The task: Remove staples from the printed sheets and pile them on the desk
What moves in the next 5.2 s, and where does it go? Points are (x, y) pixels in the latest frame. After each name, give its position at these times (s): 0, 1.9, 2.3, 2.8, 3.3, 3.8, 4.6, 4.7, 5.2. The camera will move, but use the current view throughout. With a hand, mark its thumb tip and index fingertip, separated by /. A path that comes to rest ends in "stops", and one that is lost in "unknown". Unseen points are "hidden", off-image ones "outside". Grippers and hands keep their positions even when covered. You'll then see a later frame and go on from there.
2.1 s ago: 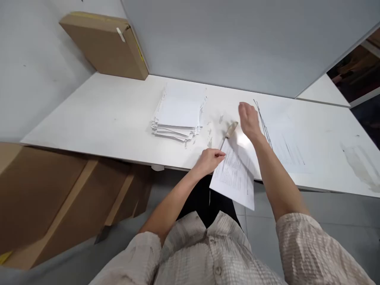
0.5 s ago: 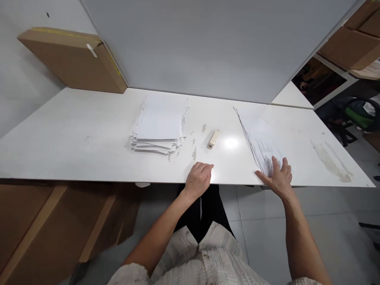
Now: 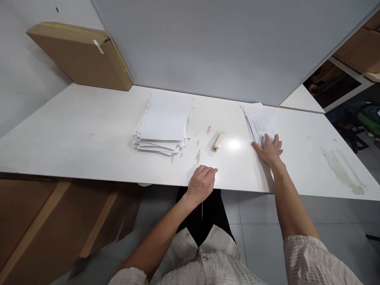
printed sheets with dense text: (263, 127) hidden (270, 147) stops
small fanned pile of stapled papers: (256, 126) (262, 147) stops
blank white sheets: (166, 117) (166, 117) (165, 115) (174, 136) (201, 161) (207, 167) (218, 178) (219, 174) (230, 158)
left hand: (213, 174)/(219, 170) (162, 144)/(161, 134) (159, 139)/(163, 140) (170, 161)/(173, 159) (166, 147)/(170, 141) (161, 143)/(167, 140) (188, 184)/(184, 165) (191, 172)/(184, 153) (202, 156)/(204, 151)

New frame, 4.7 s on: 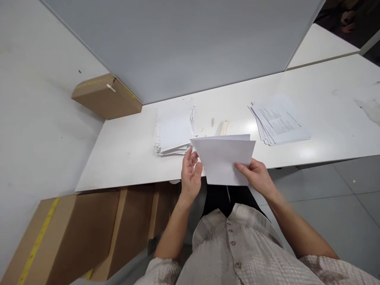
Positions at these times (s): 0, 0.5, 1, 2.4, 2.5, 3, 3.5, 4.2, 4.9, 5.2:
blank white sheets: (225, 159) (230, 144) (227, 160) (231, 171) (231, 175) (233, 170) (235, 168) (235, 167) (235, 168) (236, 172)
cream stapler: (223, 128) (223, 128) (223, 128) (222, 132) (222, 134) (224, 135) (224, 134) (224, 135) (223, 136) (223, 133)
left hand: (198, 163)/(190, 149) (202, 148)/(204, 144) (206, 147)/(202, 141) (219, 162)/(221, 158) (219, 163)/(221, 160) (222, 161)/(224, 157) (224, 159)/(226, 155) (224, 158)/(226, 154) (224, 158)/(226, 154) (224, 162)/(225, 158)
right hand: (236, 164)/(232, 160) (237, 148)/(235, 143) (240, 153)/(237, 151) (217, 125)/(217, 128) (216, 126)/(218, 134) (218, 130)/(217, 135) (218, 129)/(217, 133) (218, 130)/(217, 132) (216, 131)/(214, 128) (222, 121)/(219, 119)

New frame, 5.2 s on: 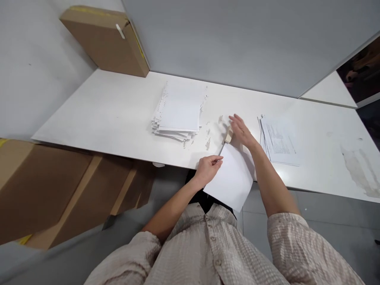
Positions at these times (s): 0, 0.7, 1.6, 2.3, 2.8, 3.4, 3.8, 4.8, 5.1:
blank white sheets: (230, 177) (248, 166) (285, 142) stops
printed sheets with sparse text: hidden (182, 108) (185, 103) (206, 141) (211, 166) (211, 164) (212, 176) (230, 145) (230, 150)
left hand: (221, 163)/(223, 159) (233, 160)/(235, 155) (177, 126)/(180, 123) (192, 160)/(195, 157) (178, 127)/(181, 125) (187, 160)/(193, 157) (203, 199)/(204, 192) (203, 141)/(205, 139) (203, 141)/(205, 141)
right hand: (234, 123)/(229, 120) (270, 167)/(263, 164) (267, 143)/(268, 137) (217, 146)/(207, 148) (218, 170)/(212, 166) (220, 170)/(213, 171) (221, 178)/(214, 174) (236, 158)/(233, 151) (237, 156)/(235, 149)

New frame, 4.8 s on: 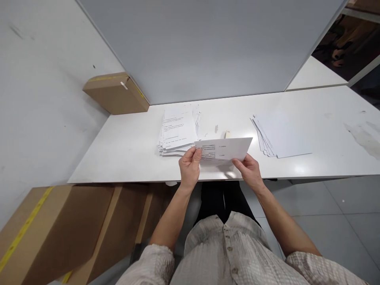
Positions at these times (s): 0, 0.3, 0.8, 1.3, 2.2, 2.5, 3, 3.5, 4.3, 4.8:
printed sheets with sparse text: (223, 149) (224, 153) (224, 155) (228, 176) (240, 177) (238, 175) (237, 173) (237, 173) (239, 186) (264, 166)
left hand: (200, 151)/(202, 149) (200, 151)/(203, 151) (201, 152)/(203, 152) (204, 159)/(201, 149) (226, 164)/(228, 163) (226, 163)/(229, 162) (226, 163)/(229, 162) (226, 163)/(229, 162) (226, 171)/(228, 169) (240, 169)/(243, 164)
right hand: (234, 160)/(231, 153) (235, 157)/(232, 152) (236, 158)/(235, 152) (241, 168)/(240, 169) (251, 166)/(253, 167) (253, 146)/(259, 141) (217, 128)/(218, 129) (217, 132)/(217, 133) (240, 122)/(237, 124) (280, 166)/(281, 167)

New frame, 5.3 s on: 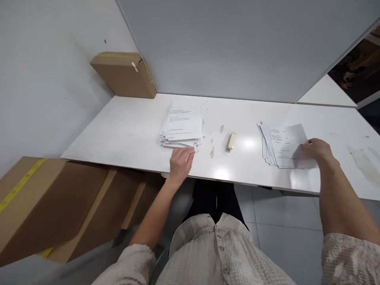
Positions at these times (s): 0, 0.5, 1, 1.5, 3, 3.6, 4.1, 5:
printed sheets with sparse text: (276, 158) (286, 144) stops
printed sheets with paragraphs: (185, 121) (185, 118) (187, 128) (209, 165) (221, 173) (227, 154) (232, 166) (240, 179)
left hand: (194, 153)/(195, 148) (182, 137)/(184, 136) (182, 136)/(183, 136) (183, 141)/(183, 137) (196, 166)/(195, 153) (205, 151)/(207, 145) (210, 155)/(207, 143) (228, 165)/(230, 163)

